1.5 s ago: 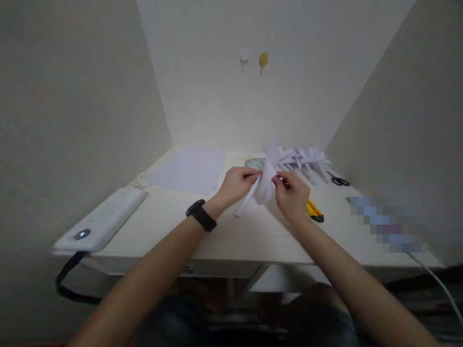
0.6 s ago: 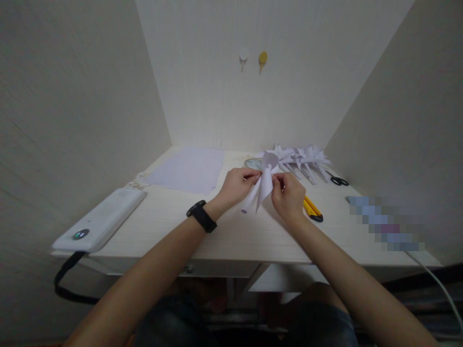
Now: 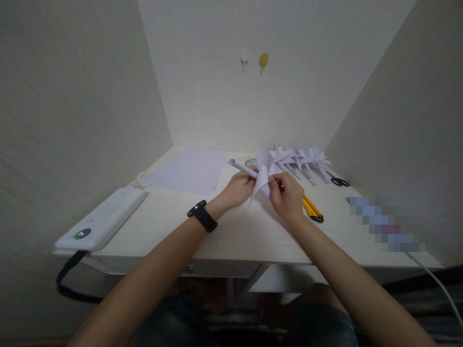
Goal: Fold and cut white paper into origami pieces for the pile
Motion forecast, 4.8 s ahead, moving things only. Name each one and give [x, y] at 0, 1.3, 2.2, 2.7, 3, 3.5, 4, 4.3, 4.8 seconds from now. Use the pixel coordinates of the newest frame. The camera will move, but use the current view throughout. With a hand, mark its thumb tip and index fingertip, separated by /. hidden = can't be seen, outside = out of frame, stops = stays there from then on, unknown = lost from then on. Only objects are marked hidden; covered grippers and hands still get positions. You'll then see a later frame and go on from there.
white paper pinwheel on a rolled stick: [262, 176] [263, 174] [265, 174] [269, 176] [277, 167] [279, 162] [275, 158] [268, 161] [274, 163]
right hand: [271, 179]/[269, 183] [268, 179]/[273, 195] [269, 182]/[268, 188] [279, 176]/[273, 174] [286, 170]/[283, 171] [285, 169]/[285, 169] [281, 173]/[279, 165] [270, 175]/[276, 167] [281, 168]/[280, 163]

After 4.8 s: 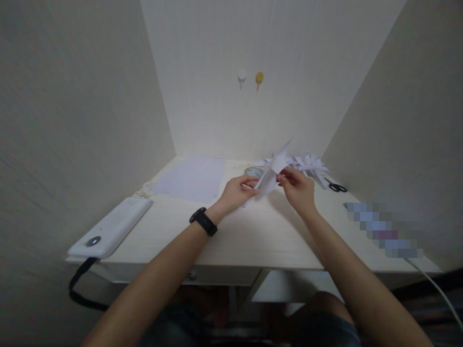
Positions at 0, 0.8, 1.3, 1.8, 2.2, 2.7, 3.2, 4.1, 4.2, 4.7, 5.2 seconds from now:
white paper pinwheel on a rolled stick: [272, 172] [272, 184] [271, 184] [270, 186] [286, 176] [288, 177] [277, 167] [264, 158] [264, 157] [251, 155] [256, 161]
left hand: [258, 192]/[259, 181] [263, 188]/[268, 180] [264, 189]/[267, 186] [264, 188]/[267, 184] [264, 185]/[270, 180] [263, 196]/[269, 193] [263, 193]/[266, 189] [261, 188]/[261, 186] [261, 188]/[261, 186] [258, 184]/[256, 181] [267, 186]/[264, 188]
right hand: [279, 176]/[278, 172] [276, 190]/[272, 195] [272, 191]/[269, 197] [274, 192]/[269, 195] [286, 184]/[282, 184] [291, 178]/[289, 182] [295, 177]/[292, 176] [279, 181]/[279, 166] [283, 178]/[286, 164] [259, 194]/[253, 185] [260, 198]/[261, 201]

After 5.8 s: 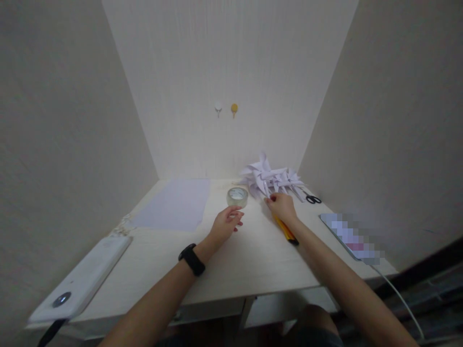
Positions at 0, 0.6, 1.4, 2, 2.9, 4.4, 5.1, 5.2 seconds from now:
white paper pinwheel on a rolled stick: [261, 174] [269, 182] [267, 183] stops
white paper sheet: [175, 203] [175, 203] [175, 203] [180, 204] [198, 200] [246, 228] [246, 215] [246, 218]
left hand: [244, 214]/[242, 209] [241, 220]/[243, 218] [238, 224]/[238, 220] [197, 232]/[194, 234] [179, 215]/[180, 216] [212, 215]/[211, 220] [210, 209]/[213, 203] [210, 209]/[213, 204]
right hand: [265, 199]/[267, 203] [271, 200]/[275, 204] [274, 197]/[277, 202] [271, 199]/[273, 203] [263, 197]/[263, 199] [249, 218]/[248, 219] [252, 216]/[244, 207] [251, 216]/[244, 209]

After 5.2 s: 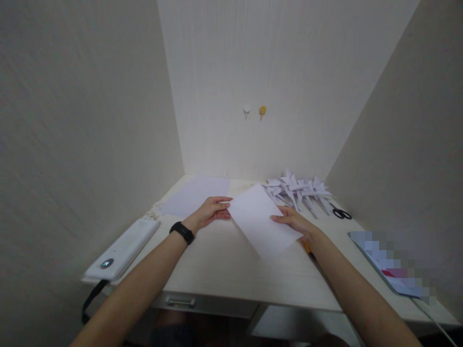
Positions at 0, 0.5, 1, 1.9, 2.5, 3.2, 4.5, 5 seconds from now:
white paper sheet: [264, 221] [258, 221] [248, 220] [272, 234] [270, 233] [274, 233] [270, 205] [274, 201]
left hand: [231, 207]/[233, 202] [229, 199]/[228, 193] [239, 202]/[232, 208] [266, 224]/[266, 212] [260, 216]/[263, 209] [264, 220]/[263, 210] [264, 196]/[261, 192] [274, 182]/[273, 184]
right hand: [272, 219]/[263, 211] [270, 218]/[264, 210] [259, 224]/[254, 210] [271, 204]/[280, 195] [269, 209]/[271, 201] [269, 212]/[273, 198] [257, 180]/[262, 183] [266, 170]/[269, 175]

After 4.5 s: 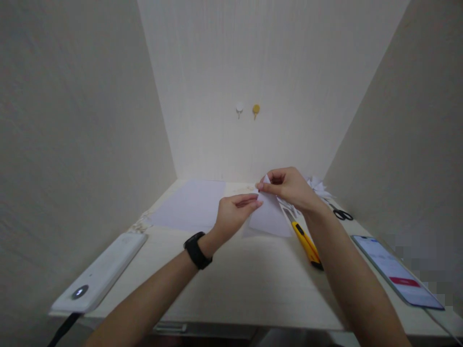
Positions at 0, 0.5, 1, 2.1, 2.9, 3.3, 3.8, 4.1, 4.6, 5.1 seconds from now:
white paper sheet: [269, 214] [274, 210] [268, 213] [267, 218] [266, 220] [263, 215] [260, 220] [262, 220] [262, 221] [262, 226]
left hand: [262, 204]/[259, 198] [273, 188]/[272, 190] [270, 191]/[269, 193] [272, 193]/[268, 195] stops
right hand: [254, 186]/[260, 189] [263, 176]/[267, 180] [269, 177]/[271, 177] [271, 175]/[273, 176] [268, 179]/[272, 184] [270, 181]/[273, 185] [271, 179]/[272, 179] [271, 178]/[271, 178] [266, 179]/[268, 182] [270, 178]/[271, 177]

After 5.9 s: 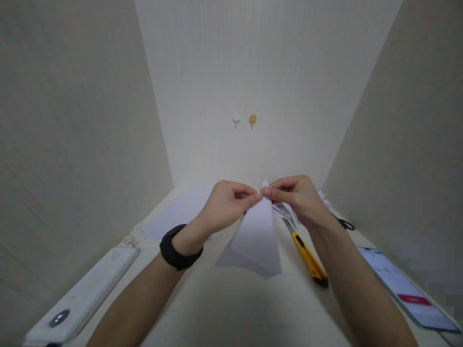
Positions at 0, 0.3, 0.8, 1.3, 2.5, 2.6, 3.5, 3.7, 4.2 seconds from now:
white paper sheet: [256, 237] [257, 233] [254, 229] [255, 241] [248, 233] [246, 230] [248, 222] [264, 248] [283, 304]
left hand: [264, 196]/[260, 204] [260, 190]/[258, 196] [257, 185]/[254, 191] [253, 180]/[251, 189] [247, 178]/[240, 189] [243, 174]/[239, 184] [234, 175]/[230, 184] [248, 195]/[244, 204] [262, 260]/[261, 261]
right hand: [260, 193]/[264, 197] [258, 193]/[262, 200] [255, 196]/[261, 204] [248, 210]/[259, 216] [245, 205]/[259, 215] [246, 204]/[258, 215] [291, 209]/[285, 212] [266, 224]/[266, 225] [262, 264]/[280, 268]

